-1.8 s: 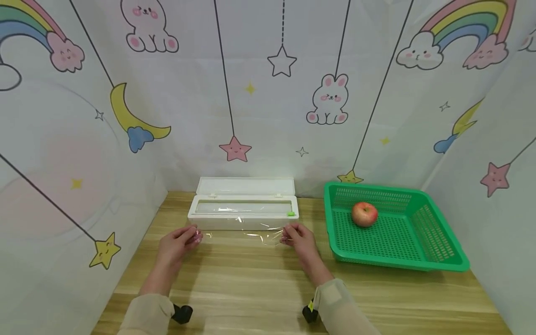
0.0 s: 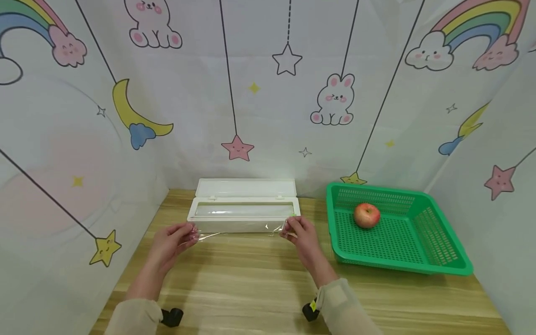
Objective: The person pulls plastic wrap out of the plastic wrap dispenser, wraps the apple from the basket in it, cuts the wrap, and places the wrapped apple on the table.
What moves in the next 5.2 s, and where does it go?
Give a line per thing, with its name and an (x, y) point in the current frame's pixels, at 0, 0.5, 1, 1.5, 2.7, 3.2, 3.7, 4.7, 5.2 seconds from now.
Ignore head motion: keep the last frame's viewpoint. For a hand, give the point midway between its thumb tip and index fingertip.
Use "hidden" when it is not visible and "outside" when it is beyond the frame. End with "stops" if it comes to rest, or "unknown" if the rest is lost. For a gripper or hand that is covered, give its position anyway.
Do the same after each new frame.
clear plastic wrap sheet: (242, 231) (242, 239) (238, 238) (235, 240) (241, 234) (242, 233) (243, 235) stops
left hand: (192, 223) (193, 230) (189, 231) (187, 229) (193, 213) (196, 213) (196, 213) (200, 213) (201, 212)
right hand: (283, 219) (283, 227) (280, 227) (277, 230) (275, 226) (275, 226) (276, 233) stops

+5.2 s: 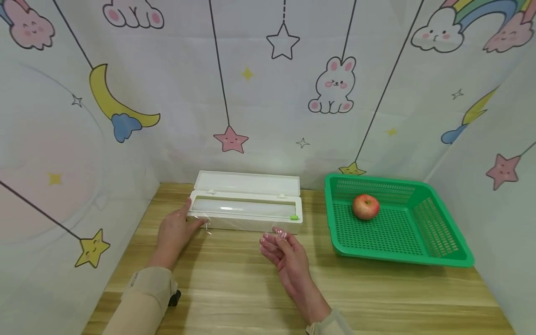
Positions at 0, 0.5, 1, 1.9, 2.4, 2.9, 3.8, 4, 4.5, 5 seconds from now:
clear plastic wrap sheet: (241, 233) (242, 234) (242, 237) (243, 240) (243, 243) (243, 244) (244, 247) (244, 249) (245, 251) (246, 253)
right hand: (270, 231) (270, 235) (269, 242) (268, 249) (268, 255) (266, 258) (261, 266) (260, 268) (259, 274) (258, 278)

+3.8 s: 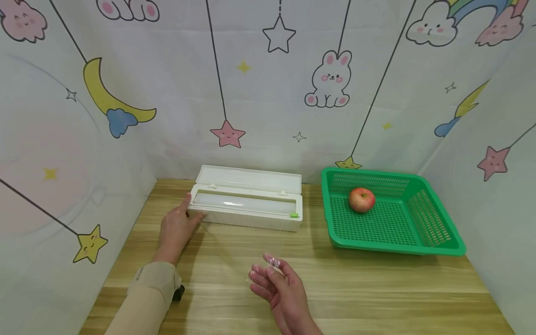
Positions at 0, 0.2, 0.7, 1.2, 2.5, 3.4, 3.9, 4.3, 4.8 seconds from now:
clear plastic wrap sheet: (243, 241) (243, 243) (244, 244) (245, 247) (249, 250) stops
left hand: (193, 203) (193, 202) (194, 203) (195, 202) (198, 202) (202, 200) (202, 200) (199, 201) (202, 224)
right hand: (260, 259) (259, 261) (258, 266) (257, 271) (260, 273) (262, 274) (264, 277) (268, 275) (268, 271)

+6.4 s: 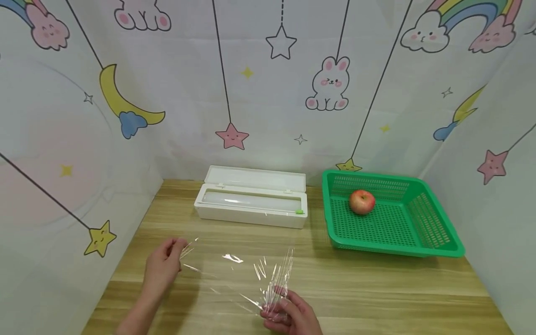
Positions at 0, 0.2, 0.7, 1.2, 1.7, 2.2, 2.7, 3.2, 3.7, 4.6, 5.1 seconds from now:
white plastic wrap dispenser: (253, 200) (253, 200) (253, 200) (253, 201) (252, 200) (252, 201) (251, 202) (249, 203) (247, 203) (243, 206) (243, 206)
clear plastic wrap sheet: (241, 259) (241, 259) (237, 258) (239, 260) (238, 259) (239, 261) (238, 262) (234, 263) (231, 266) (230, 274) (228, 277)
left hand: (182, 240) (183, 240) (182, 245) (184, 249) (186, 248) (185, 250) (184, 255) (181, 256) (179, 254) (173, 279) (172, 286)
right hand: (270, 291) (276, 295) (293, 251) (291, 206) (289, 205) (291, 206) (291, 206) (289, 207) (288, 207) (286, 210) (285, 210)

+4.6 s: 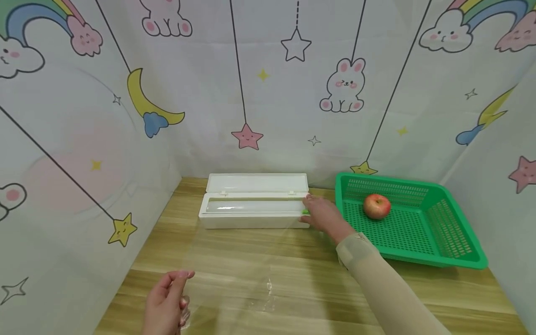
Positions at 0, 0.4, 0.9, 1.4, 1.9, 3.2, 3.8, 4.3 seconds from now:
clear plastic wrap sheet: (240, 270) (238, 273) (237, 276) (238, 280) (238, 280) (235, 286) (242, 282) (247, 280)
left hand: (186, 270) (185, 277) (181, 287) (182, 297) (184, 300) (175, 308) unknown

